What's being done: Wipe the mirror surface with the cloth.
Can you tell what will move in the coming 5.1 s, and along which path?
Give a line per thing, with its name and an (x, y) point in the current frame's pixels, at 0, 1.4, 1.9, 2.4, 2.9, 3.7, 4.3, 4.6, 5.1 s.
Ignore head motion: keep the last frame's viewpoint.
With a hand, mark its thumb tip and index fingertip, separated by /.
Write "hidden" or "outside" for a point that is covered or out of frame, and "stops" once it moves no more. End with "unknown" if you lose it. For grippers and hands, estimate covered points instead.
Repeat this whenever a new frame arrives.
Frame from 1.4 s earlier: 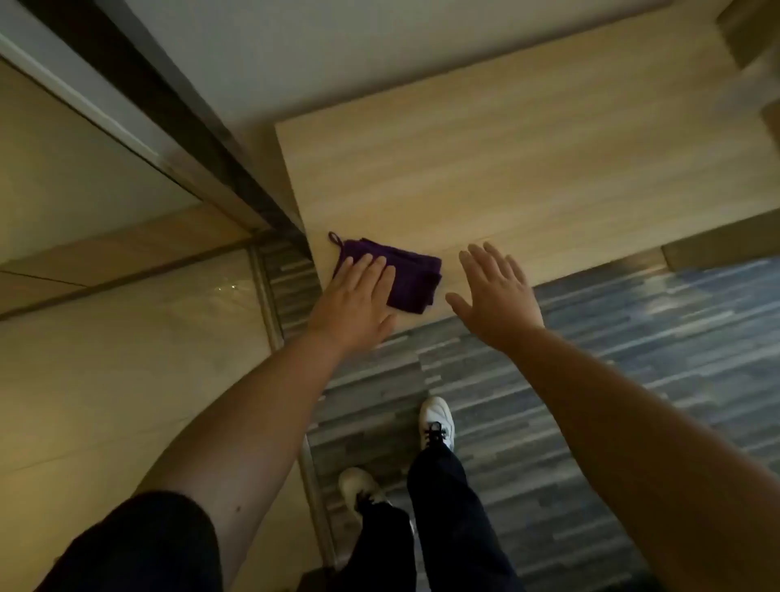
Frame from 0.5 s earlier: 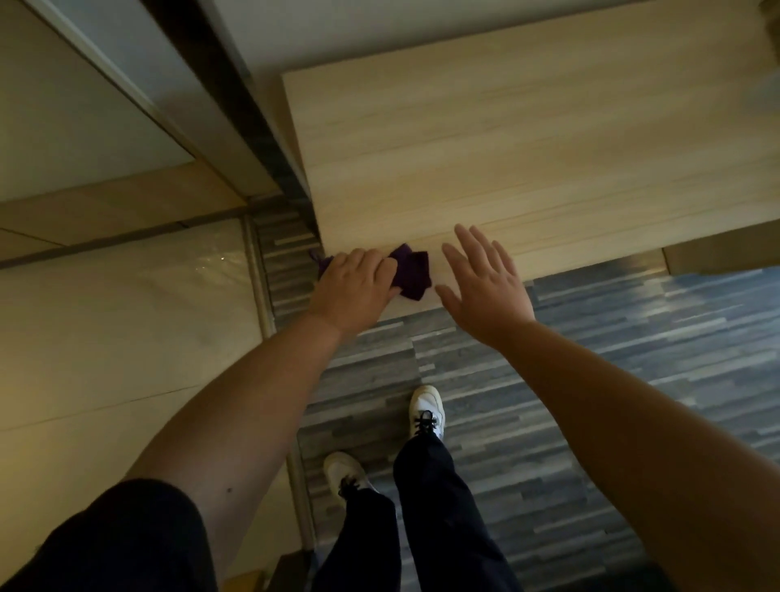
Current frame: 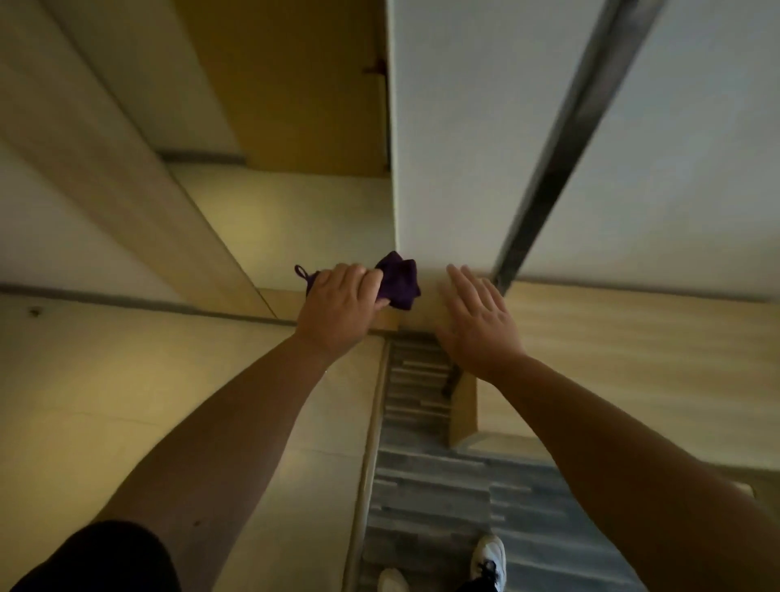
purple cloth: (369, 283) hidden hidden hidden outside hidden outside hidden hidden

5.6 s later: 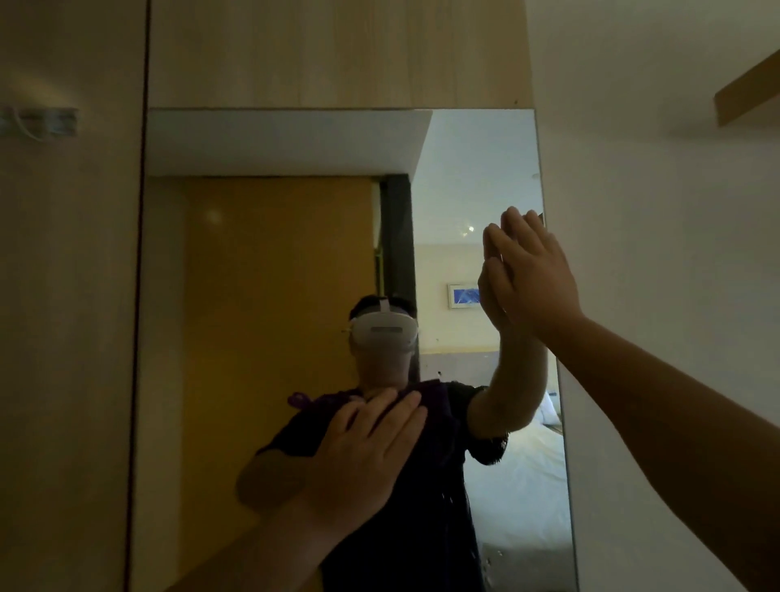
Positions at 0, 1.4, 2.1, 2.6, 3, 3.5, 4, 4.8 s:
purple cloth: (390, 427) (460, 373) (504, 259) (508, 468) (282, 449) (165, 398) outside (286, 360)
left hand: (398, 442)/(417, 407) (460, 380)/(484, 351) (525, 280)/(532, 240) (514, 475)/(536, 451) (286, 453)/(302, 419) (180, 413)/(175, 375) outside (294, 393)/(298, 349)
right hand: (494, 259)/(492, 239) (566, 252)/(574, 222) (572, 261)/(575, 231) (574, 283)/(573, 260) (391, 397)/(394, 354) (286, 472)/(298, 422) (294, 468)/(300, 423) (402, 491)/(419, 434)

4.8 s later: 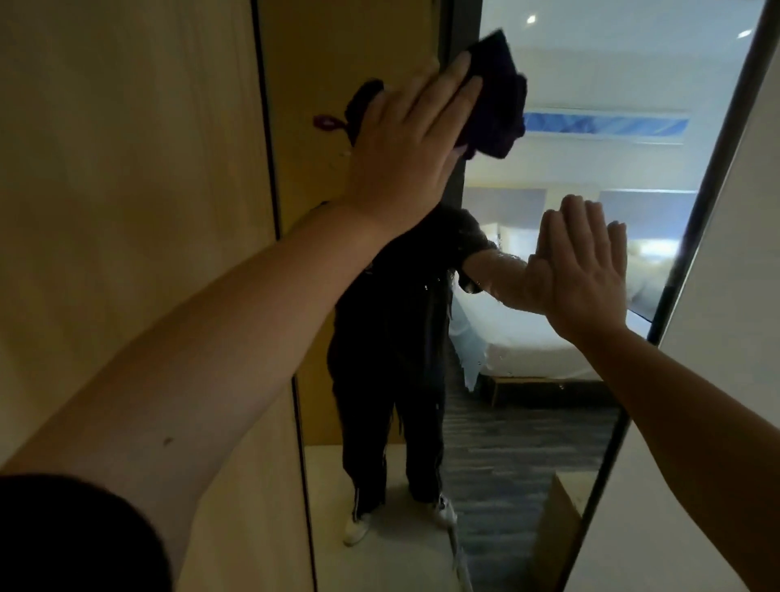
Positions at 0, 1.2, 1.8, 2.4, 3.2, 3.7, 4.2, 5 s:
purple cloth: (445, 104) (532, 73) (484, 390) (619, 145) (585, 288) (658, 251) (556, 442) (349, 461)
left hand: (451, 145)/(458, 90) (545, 108)/(556, 48) (497, 393)/(513, 378) (632, 175)/(650, 127) (585, 300)/(606, 272) (662, 268)/(686, 238) (557, 460)/(583, 442) (343, 467)/(363, 439)
right hand: (537, 259)/(559, 209) (593, 264)/(619, 218) (602, 263)/(617, 219) (722, 248)/(735, 210) (678, 284)/(695, 234) (668, 287)/(684, 238) (684, 289)/(695, 237) (484, 449)/(487, 402)

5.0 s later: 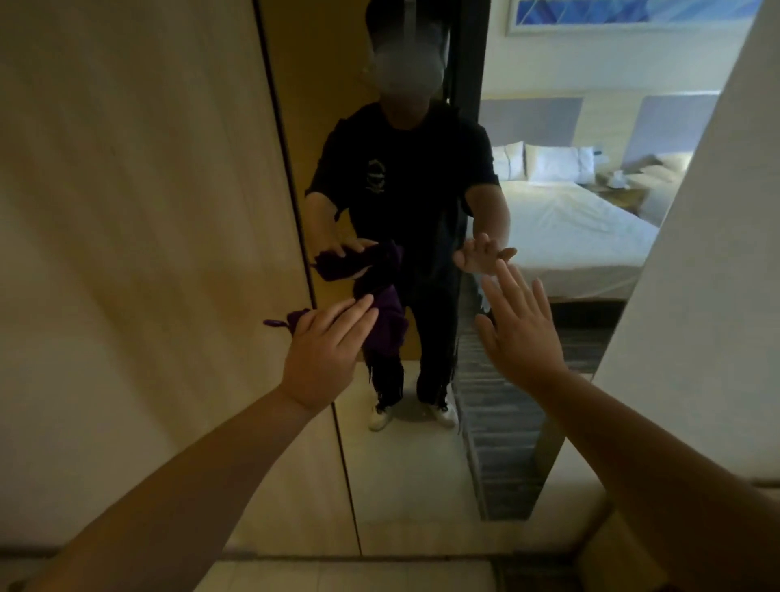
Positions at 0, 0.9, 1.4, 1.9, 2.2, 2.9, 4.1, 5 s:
purple cloth: (356, 325) (367, 372) (367, 283) (367, 432) (374, 410) (428, 401) (477, 415) (553, 258)
left hand: (351, 330)/(368, 307) (368, 376)/(373, 365) (378, 297)/(382, 268) (371, 440)/(385, 426) (373, 412)/(390, 402) (436, 409)/(450, 394) (483, 422)/(498, 406) (562, 277)/(574, 244)
right hand: (479, 314)/(485, 275) (436, 327)/(456, 286) (441, 321)/(458, 286) (462, 343)/(481, 313) (480, 353)/(504, 322) (511, 359)/(525, 335) (567, 377)/(585, 353) (562, 377)/(579, 353)

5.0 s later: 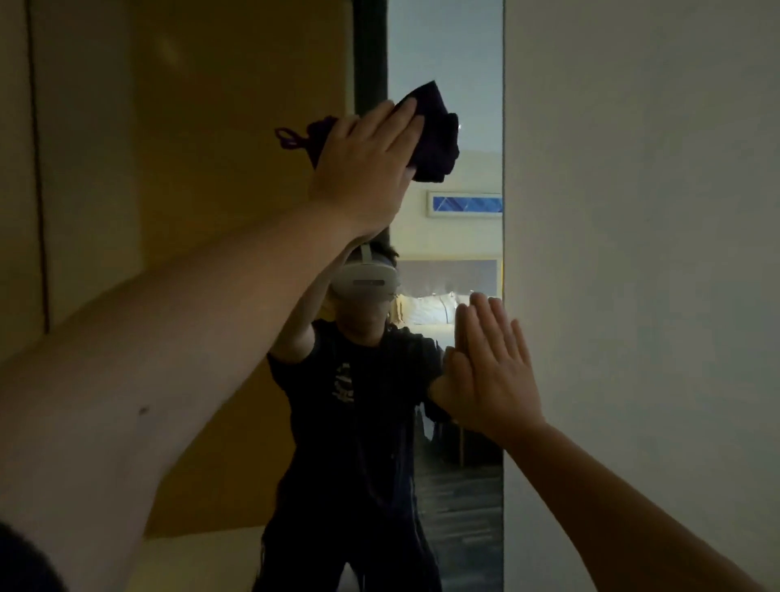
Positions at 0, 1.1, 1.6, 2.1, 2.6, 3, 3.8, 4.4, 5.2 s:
purple cloth: (390, 138) (435, 122) (475, 447) (370, 504) outside (132, 503) outside (200, 491) outside
left hand: (409, 167)/(410, 119) (454, 140)/(459, 99) (482, 470)/(507, 437) (374, 513)/(398, 485) outside/(171, 591) (145, 512)/(148, 488) outside (204, 506)/(221, 479) outside
right hand: (456, 350)/(470, 303) (532, 336)/(555, 296) (534, 336)/(557, 296) (511, 378)/(537, 334) outside/(282, 566) outside/(247, 543) outside/(248, 543) (329, 549)/(331, 491) (349, 532)/(355, 484)

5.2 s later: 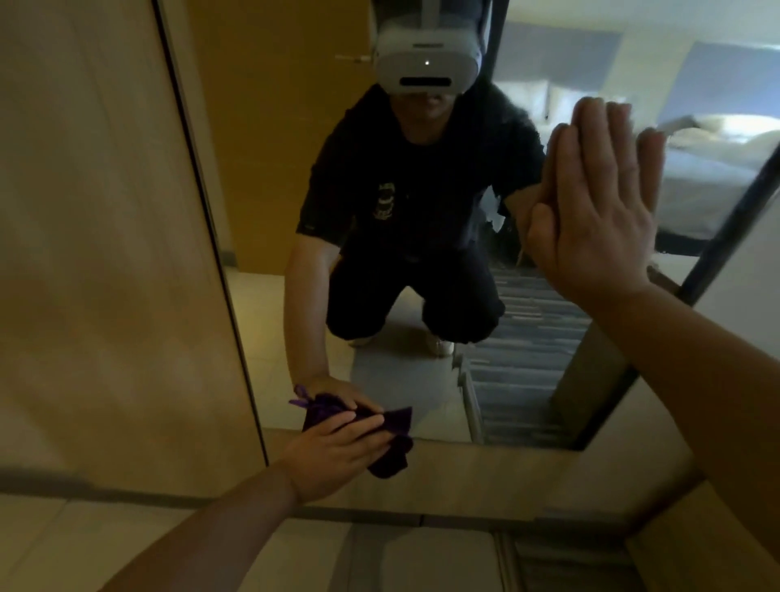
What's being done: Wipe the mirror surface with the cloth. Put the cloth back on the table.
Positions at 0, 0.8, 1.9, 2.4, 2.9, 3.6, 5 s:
purple cloth: (362, 437) (483, 306) (580, 233) (501, 419) (757, 109) (499, 473) hidden
left hand: (356, 452)/(387, 437) (492, 322)/(523, 298) (589, 261)/(627, 230) (507, 439)/(534, 427) (760, 134)/outside (507, 488)/(508, 482) unknown
right hand: (545, 190)/(583, 115) (611, 244)/(660, 184) (667, 283)/(716, 234) (659, 285)/(707, 236) (772, 235)/outside (773, 241)/outside unknown

